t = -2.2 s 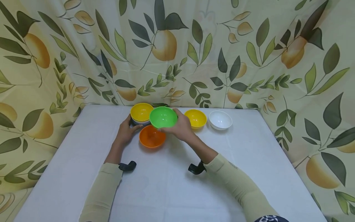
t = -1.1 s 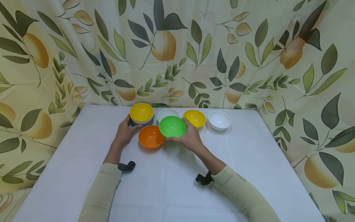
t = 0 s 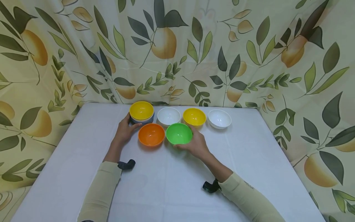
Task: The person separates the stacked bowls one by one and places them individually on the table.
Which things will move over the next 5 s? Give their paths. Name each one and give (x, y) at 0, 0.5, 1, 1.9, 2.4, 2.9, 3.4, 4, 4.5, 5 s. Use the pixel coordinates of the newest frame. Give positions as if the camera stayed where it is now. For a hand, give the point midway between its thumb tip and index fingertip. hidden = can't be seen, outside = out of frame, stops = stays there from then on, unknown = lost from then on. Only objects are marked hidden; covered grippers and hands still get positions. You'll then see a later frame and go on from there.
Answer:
right hand: (186, 134) (189, 137) (189, 138) (190, 138) (191, 133) (183, 127) (175, 119) (165, 111) (157, 105) (153, 105)

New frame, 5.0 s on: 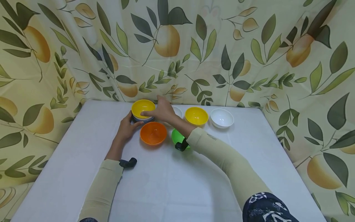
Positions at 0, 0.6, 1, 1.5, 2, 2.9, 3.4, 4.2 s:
right hand: (156, 104) (153, 109) (151, 114) (151, 114) (150, 113) (151, 111) (151, 109) (152, 108)

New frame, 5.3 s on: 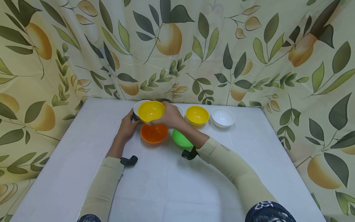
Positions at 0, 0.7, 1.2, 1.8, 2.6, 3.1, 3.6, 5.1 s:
yellow bowl: (151, 112) (161, 117) (167, 120) (176, 125) (195, 128) (207, 129) (213, 132) (214, 136)
right hand: (161, 113) (170, 117) (176, 120) (186, 125) (203, 129) (213, 131) (219, 133) (221, 139)

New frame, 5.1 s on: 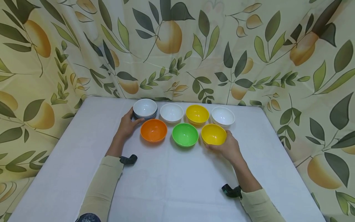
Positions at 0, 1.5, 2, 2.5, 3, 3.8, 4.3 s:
right hand: (221, 138) (213, 128) (193, 121) (179, 116) (171, 112) (161, 108) (156, 110)

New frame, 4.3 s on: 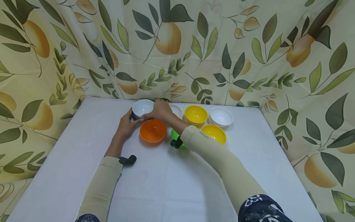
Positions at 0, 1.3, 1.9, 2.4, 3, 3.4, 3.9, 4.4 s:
white bowl: (144, 109) (143, 108) (143, 106) (144, 104) (149, 106) (155, 108) (164, 111) (173, 117)
right hand: (155, 111) (152, 113) (151, 110) (152, 108) (158, 109) (164, 110) (173, 113) (181, 119)

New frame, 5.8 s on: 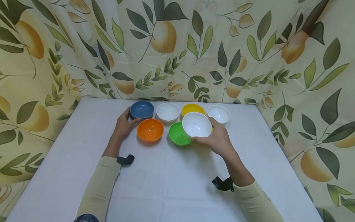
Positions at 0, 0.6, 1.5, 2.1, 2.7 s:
white bowl: (197, 125) (217, 124) (237, 124) (238, 129) (237, 131)
right hand: (206, 127) (222, 127) (243, 127) (245, 133) (244, 138)

